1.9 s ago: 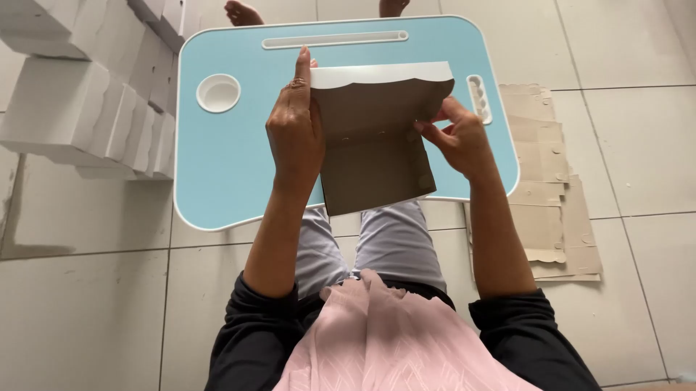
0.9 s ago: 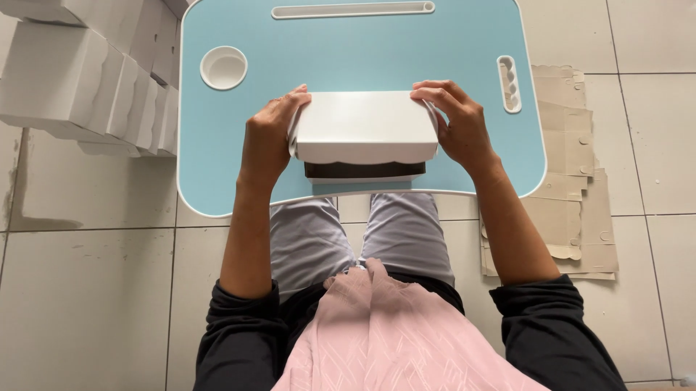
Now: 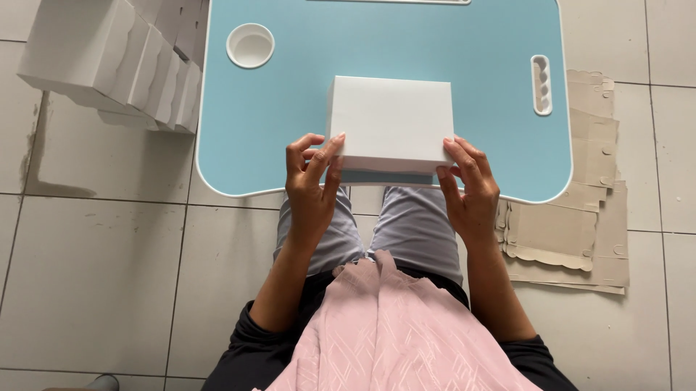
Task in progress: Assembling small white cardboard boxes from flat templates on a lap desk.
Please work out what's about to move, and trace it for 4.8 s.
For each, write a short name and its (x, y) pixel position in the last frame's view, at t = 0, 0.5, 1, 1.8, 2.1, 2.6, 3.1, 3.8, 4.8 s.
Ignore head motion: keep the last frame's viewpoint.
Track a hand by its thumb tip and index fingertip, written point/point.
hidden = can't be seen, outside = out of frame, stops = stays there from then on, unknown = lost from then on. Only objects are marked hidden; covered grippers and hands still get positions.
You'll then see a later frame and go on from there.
white cardboard box: (391, 123) (392, 123) (393, 119) (396, 117) (398, 117) (400, 106) (400, 93) (403, 102) (206, 99)
left hand: (340, 158)/(339, 134) (357, 166)/(343, 139) (430, 162)/(443, 146) (449, 163)/(460, 141) (455, 162)/(467, 136) (473, 122)/(479, 82) (456, 83)/(451, 36) (415, 104)/(414, 61) (182, 122)/(115, 110)
right hand: (442, 168)/(447, 141) (444, 169)/(467, 147) (440, 173)/(451, 163) (443, 173)/(451, 160) (447, 175)/(452, 160) (456, 151)/(475, 126) (458, 112)/(466, 87) (480, 104)/(478, 76) (265, 67)/(246, 46)

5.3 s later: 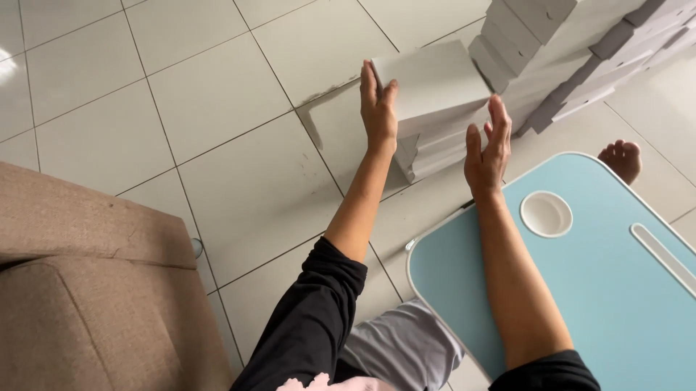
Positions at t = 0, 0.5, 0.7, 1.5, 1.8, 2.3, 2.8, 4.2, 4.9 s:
white cardboard box: (432, 87) (458, 74) (467, 79) stops
left hand: (390, 82)/(365, 62) (416, 73)/(392, 58) (462, 91)/(427, 56) outside outside outside outside outside outside
right hand: (476, 126)/(496, 98) (507, 146)/(522, 122) (526, 171)/(542, 146) outside outside outside outside outside outside

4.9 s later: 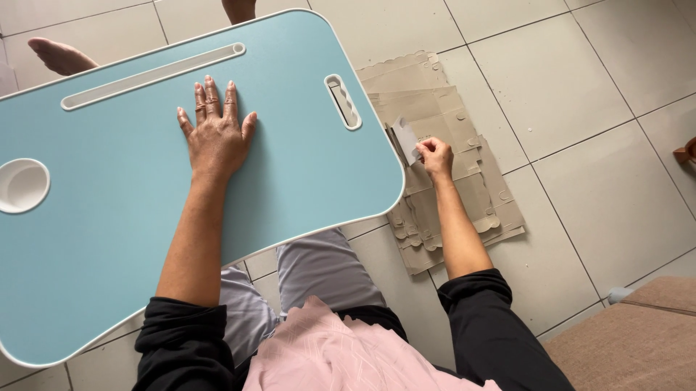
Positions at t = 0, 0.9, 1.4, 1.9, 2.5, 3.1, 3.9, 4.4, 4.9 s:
cardboard box template: (435, 163) (449, 171) (453, 115) (121, 236) (114, 245) (121, 248) (157, 228) (157, 224) (154, 281)
left hand: (255, 114)/(231, 86) (256, 117)/(234, 88) (254, 116)/(232, 88) outside/(37, 122) (179, 332)/(148, 267) (173, 295)/(154, 266) (242, 282)/(218, 252) (244, 278)/(223, 246) (178, 326)/(183, 316)
right hand: (414, 144)/(417, 144) (446, 141)/(442, 123) (482, 79)/(481, 65) (257, 210)/(254, 218) (266, 291)/(245, 246) (301, 236)/(295, 230) (257, 280)/(255, 227) (250, 287)/(239, 233) (310, 266)/(299, 261)

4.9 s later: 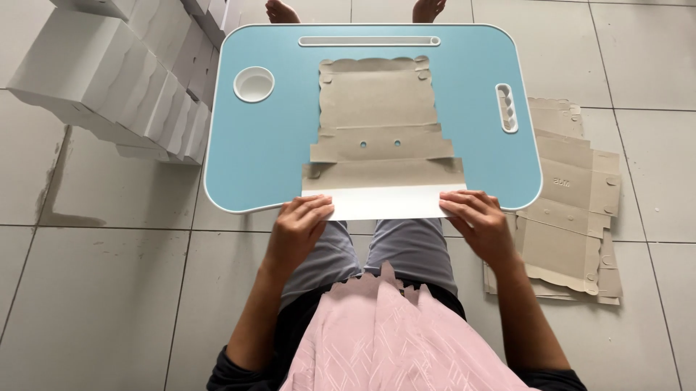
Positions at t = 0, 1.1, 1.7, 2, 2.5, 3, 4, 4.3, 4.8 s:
cardboard box template: (382, 150) (379, 130) (378, 132) (380, 128) (381, 123) (386, 121) stops
left hand: (329, 215)/(336, 209) (385, 166)/(386, 136) (383, 163)/(385, 136) (374, 110)/(364, 86) (374, 106)/(364, 80) (409, 92)/(404, 73) (347, 93)/(344, 69) (393, 135)/(389, 104) (343, 155)/(335, 127)
right hand: (443, 215)/(438, 206) (396, 89)/(383, 67) (378, 96)/(386, 98) (378, 90)/(385, 91) (373, 84)/(377, 77) (412, 94)/(415, 76) (420, 94)/(431, 71) (421, 95)/(434, 71) (324, 134)/(321, 103)

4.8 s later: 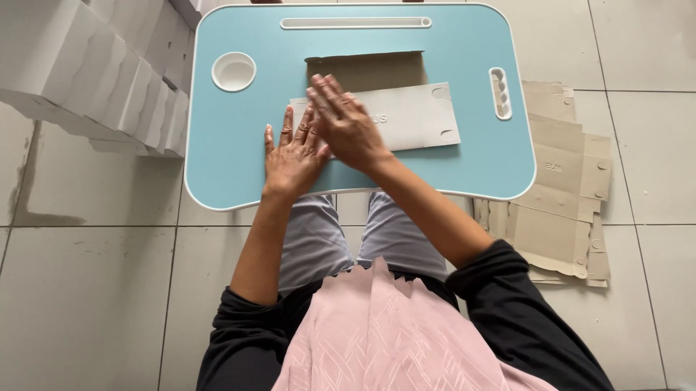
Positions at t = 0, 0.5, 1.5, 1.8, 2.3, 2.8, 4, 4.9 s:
left hand: (329, 145)/(321, 115) (330, 146)/(321, 115) (343, 196)/(334, 179) (337, 185)/(333, 176) (318, 194)/(294, 152) (306, 186)/(300, 169) (382, 228)/(404, 185) (306, 143)/(284, 116)
right hand: (308, 123)/(304, 91) (407, 114)/(412, 82) (416, 196)/(420, 179) (353, 194)/(352, 171) (439, 184)/(460, 148) (463, 182)/(474, 166) (471, 131)/(470, 111) (400, 121)/(432, 90)

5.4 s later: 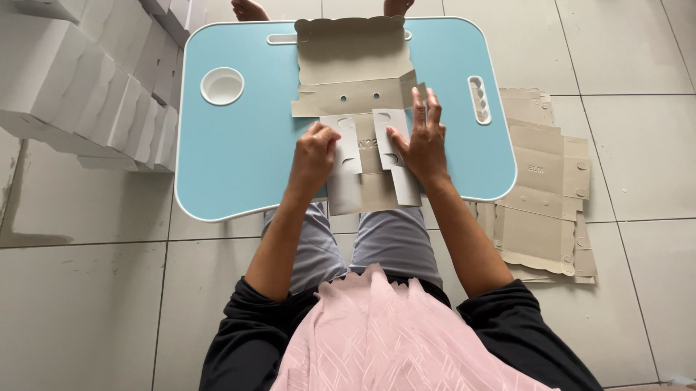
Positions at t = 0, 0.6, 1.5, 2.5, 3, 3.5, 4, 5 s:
cardboard box template: (363, 117) (359, 115) (365, 120) (361, 135) (360, 133) (362, 132) (363, 122) (361, 136)
left hand: (332, 138)/(339, 139) (335, 141)/(309, 94) (389, 138)/(385, 109) (297, 56)/(304, 41) (313, 69)/(313, 56) (341, 61)/(332, 39) (325, 225)/(302, 166) (316, 177)/(314, 172)
right hand: (388, 128)/(414, 88) (373, 129)/(378, 111) (416, 57)/(411, 39) (384, 57)/(371, 40) (381, 52)/(390, 11) (378, 38)/(376, 18) (451, 225)/(464, 161) (416, 168)/(426, 191)

